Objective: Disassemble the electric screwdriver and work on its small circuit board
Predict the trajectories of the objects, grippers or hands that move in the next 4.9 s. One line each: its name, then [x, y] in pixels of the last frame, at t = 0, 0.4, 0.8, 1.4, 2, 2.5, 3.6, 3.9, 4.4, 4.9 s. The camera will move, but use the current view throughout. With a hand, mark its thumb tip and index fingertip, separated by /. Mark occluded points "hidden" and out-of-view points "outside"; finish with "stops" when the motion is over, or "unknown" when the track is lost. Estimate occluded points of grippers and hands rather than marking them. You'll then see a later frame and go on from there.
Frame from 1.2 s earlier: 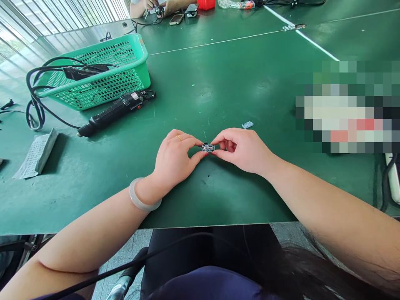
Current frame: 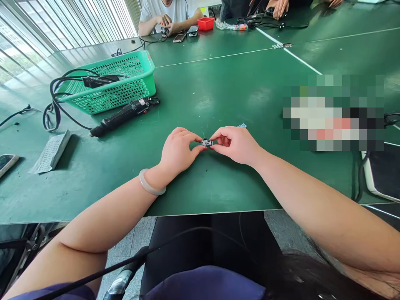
small circuit board: [208, 143] [206, 142] [199, 144] [135, 153] [130, 164] [126, 172] [128, 170] [197, 154] stops
small gray plastic housing: [204, 143] [201, 140] [197, 144] [135, 156] hidden hidden [121, 169] [114, 172] [176, 174] [165, 164]
left hand: [203, 146]/[201, 142] [208, 140]/[210, 135] [206, 148]/[211, 144] [146, 155]/[148, 150] [121, 174]/[133, 166] [127, 172]/[131, 167] [124, 170]/[130, 161] [119, 172]/[124, 164] [177, 176]/[182, 177] [168, 166]/[172, 168]
right hand: [211, 147]/[211, 144] [207, 146]/[208, 144] [204, 150]/[206, 151] [242, 176]/[237, 175] [253, 176]/[248, 176] [250, 177]/[245, 178] stops

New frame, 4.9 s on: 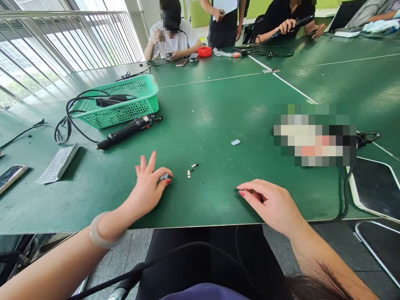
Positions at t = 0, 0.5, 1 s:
small gray plastic housing: [165, 177] [203, 180] [187, 148]
left hand: [168, 179]/[171, 181] [204, 183]/[207, 187] [193, 148]/[197, 144]
right hand: [242, 192]/[237, 192] [240, 191]/[236, 191] [213, 169]/[209, 164]

